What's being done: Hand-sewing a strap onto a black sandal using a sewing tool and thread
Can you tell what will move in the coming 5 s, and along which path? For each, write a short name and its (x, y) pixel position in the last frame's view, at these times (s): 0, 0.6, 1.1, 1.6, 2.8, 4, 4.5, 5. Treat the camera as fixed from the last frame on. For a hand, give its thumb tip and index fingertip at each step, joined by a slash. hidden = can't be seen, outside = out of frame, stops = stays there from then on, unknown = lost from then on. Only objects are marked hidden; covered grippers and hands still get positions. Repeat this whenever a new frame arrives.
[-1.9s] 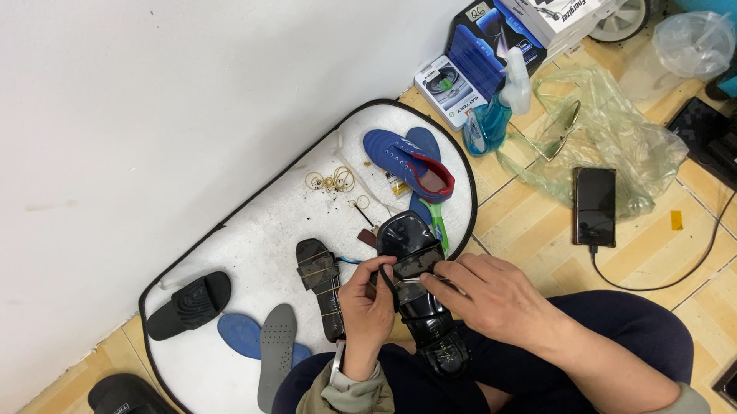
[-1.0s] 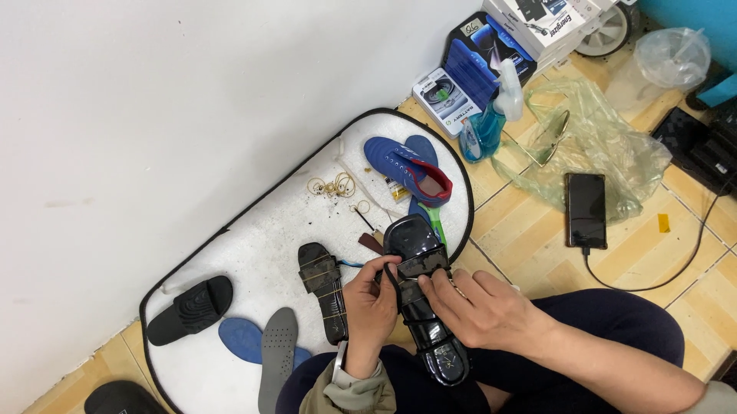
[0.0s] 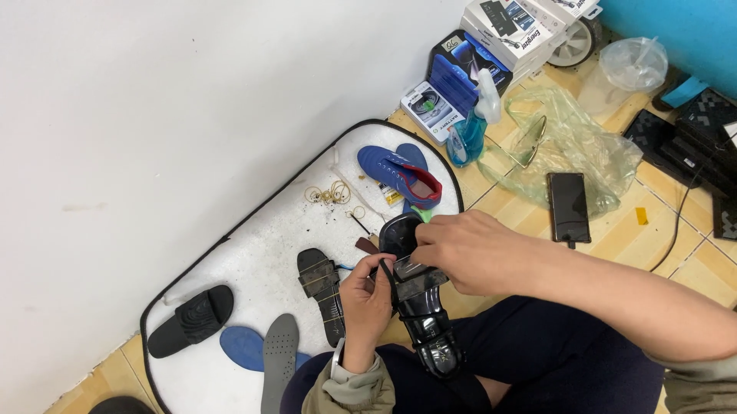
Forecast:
glossy black sandal: (419, 296) (422, 294) (427, 285) (439, 278) (440, 276) (436, 283) (427, 299) (417, 285)
metal tweezers: (415, 263) (445, 224) (448, 234) (457, 228) (458, 228) (455, 232) (437, 257) (418, 267)
left hand: (387, 261)/(398, 262) (380, 263)/(390, 261) (387, 265)/(396, 267) (344, 251)/(349, 251) (407, 270)/(411, 267) (409, 272)/(405, 281) (393, 273)/(390, 280) (388, 268)/(385, 276)
right hand: (455, 259)/(433, 264) (416, 250)/(426, 192) (414, 270)/(410, 250) (428, 262)/(428, 249) (425, 259)/(424, 247) (423, 268)/(421, 253) (450, 260)/(440, 257) (431, 261)/(424, 260)

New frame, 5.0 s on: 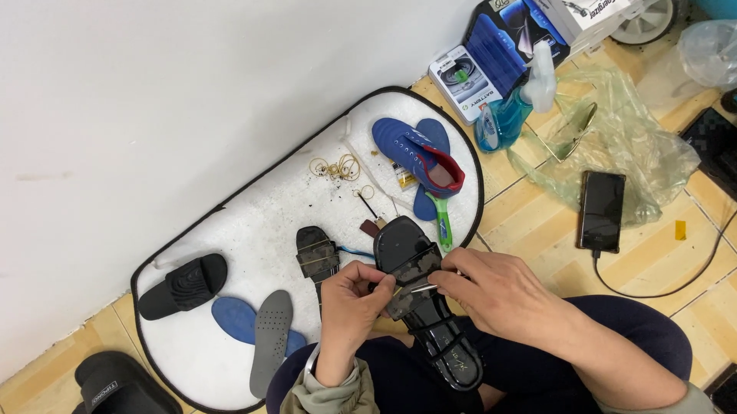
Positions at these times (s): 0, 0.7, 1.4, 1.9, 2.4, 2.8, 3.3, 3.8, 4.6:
glossy black sandal: (425, 304) (426, 308) (428, 307) (427, 320) (423, 325) (441, 299) (424, 305) (424, 314) (418, 320)
metal tweezers: (428, 286) (422, 285) (414, 282) (414, 289) (418, 296) (430, 274) (426, 283) stops
left hand: (393, 276)/(389, 285) (395, 277)/(391, 286) (396, 277)/(392, 286) (396, 281)/(392, 290) (403, 287)/(397, 292) (421, 298)/(411, 272) (404, 279)/(390, 252) (417, 295)/(396, 262) (417, 299)/(425, 278)
right hand: (445, 282)/(437, 280) (462, 280)/(427, 278) (437, 285)/(420, 277) (432, 299)/(420, 285) (442, 297)/(422, 292) (453, 284)/(435, 273) (445, 293)/(436, 286) (445, 288)/(438, 288) (438, 285)/(433, 292)

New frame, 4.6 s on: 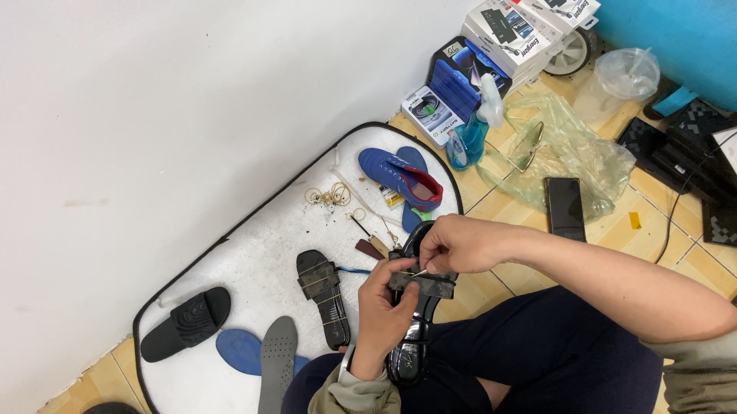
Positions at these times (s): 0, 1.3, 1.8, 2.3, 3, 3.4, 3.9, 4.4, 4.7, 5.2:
glossy black sandal: (417, 301) (417, 300) (415, 295) (425, 286) (441, 286) (429, 276) (422, 281) stops
metal tweezers: (421, 271) (417, 244) (432, 267) (431, 255) (442, 230) (433, 260) (436, 267) (434, 269) (430, 269) (417, 267)
left hand: (413, 282)/(418, 262) (408, 285)/(405, 266) (406, 282)/(407, 252) (416, 277)/(415, 259) (435, 277)/(436, 256) (418, 273)/(410, 245) (400, 267)/(402, 254) (393, 268)/(395, 254) (392, 268)/(391, 249) (393, 265)/(392, 247)
right hand: (430, 269)/(427, 276) (404, 258)/(421, 255) (418, 272)/(409, 261) (416, 259)/(423, 262) (416, 240)/(443, 233) (452, 262)/(438, 257) (430, 268)/(424, 259) (469, 248)/(424, 250) (447, 273)/(437, 263) (450, 273)/(424, 260)

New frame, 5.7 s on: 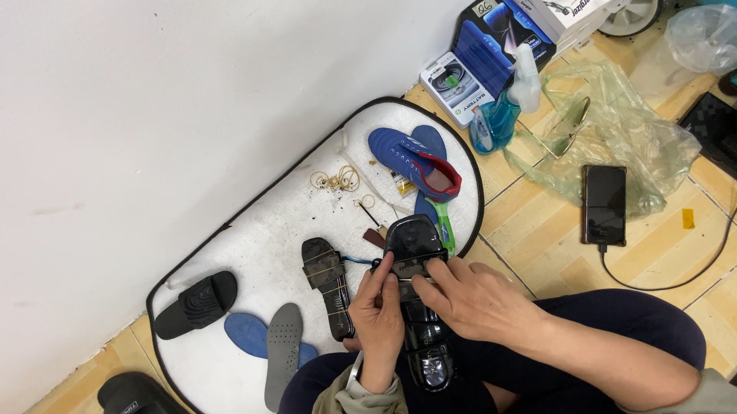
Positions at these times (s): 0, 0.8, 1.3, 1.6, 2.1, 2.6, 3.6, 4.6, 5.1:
glossy black sandal: (421, 301) (421, 308) (421, 310) (423, 315) (425, 320) (421, 322) (423, 306) (428, 303) (417, 293)
metal tweezers: (416, 281) (415, 282) (420, 284) (423, 288) (426, 292) (427, 283) (422, 305) (432, 300) (424, 294)
left hand: (390, 277)/(388, 255) (396, 279)/(397, 258) (397, 282)/(405, 264) (401, 291)/(405, 265) (406, 294)/(405, 262) (402, 290)/(405, 263) (389, 292)/(383, 263) (394, 289)/(392, 264) (384, 286)/(378, 264)
right hand: (436, 290)/(421, 275) (433, 290)/(428, 286) (467, 270)/(438, 279) (442, 275)/(428, 287) (445, 275)/(427, 292) (446, 268)/(454, 277) (433, 311)/(432, 301) (441, 300)/(444, 299) (436, 301)/(442, 294)

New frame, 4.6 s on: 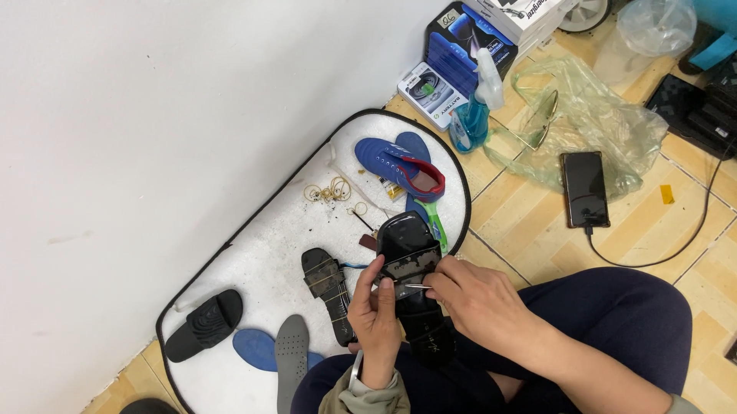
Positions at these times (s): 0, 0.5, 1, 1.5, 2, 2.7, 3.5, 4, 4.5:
glossy black sandal: (418, 291) (408, 284) (410, 276) (411, 277) (417, 284) (451, 314) (508, 309) (430, 328) (415, 336)
metal tweezers: (420, 286) (414, 282) (411, 276) (411, 275) (417, 279) (464, 305) (509, 288) (420, 313) (402, 320)
left hand: (386, 281)/(382, 259) (376, 281)/(369, 260) (378, 274)/(372, 256) (381, 274)/(373, 256) (387, 274)/(386, 255) (415, 295)/(409, 265) (465, 279)/(461, 251) (395, 300)/(396, 274) (383, 305)/(387, 279)
right hand: (429, 286)/(431, 285) (425, 288)/(430, 281) (423, 283)/(426, 277) (423, 283)/(425, 275) (432, 282)/(435, 278) (495, 296)/(482, 300) (534, 288)/(530, 284) (441, 324)/(437, 307) (415, 320)/(422, 318)

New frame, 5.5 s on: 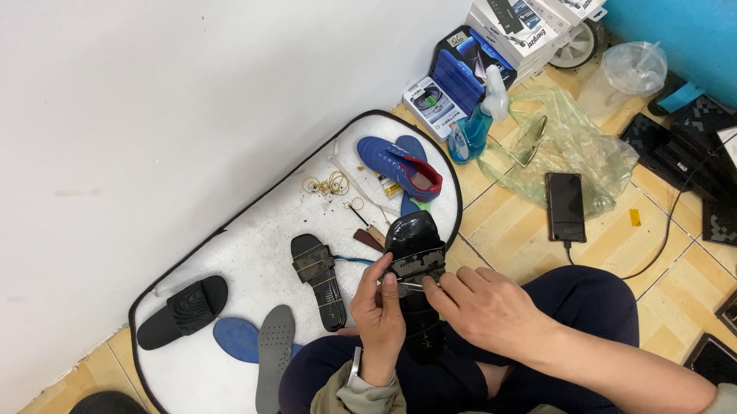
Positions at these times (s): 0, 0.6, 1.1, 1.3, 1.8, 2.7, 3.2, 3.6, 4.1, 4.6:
metal tweezers: (415, 285) (414, 279) (415, 273) (407, 280) (404, 277) (409, 271) (407, 275) (421, 273) (423, 279) (424, 284)
left hand: (388, 277)/(390, 256) (393, 275)/(396, 255) (384, 272)/(386, 253) (384, 274)/(384, 254) (382, 275)/(380, 254) (374, 273)/(374, 253) (379, 274)/(379, 254) (399, 280)/(396, 251) (394, 278)/(399, 267) (385, 277)/(389, 263)
right hand: (445, 287)/(430, 280) (443, 266)/(433, 277) (446, 264)/(442, 276) (435, 277)/(424, 273) (418, 280)/(421, 276) (437, 264)/(425, 264) (424, 270)/(422, 269) (460, 273)/(444, 275) (463, 267)/(452, 279) (438, 289)/(437, 282)

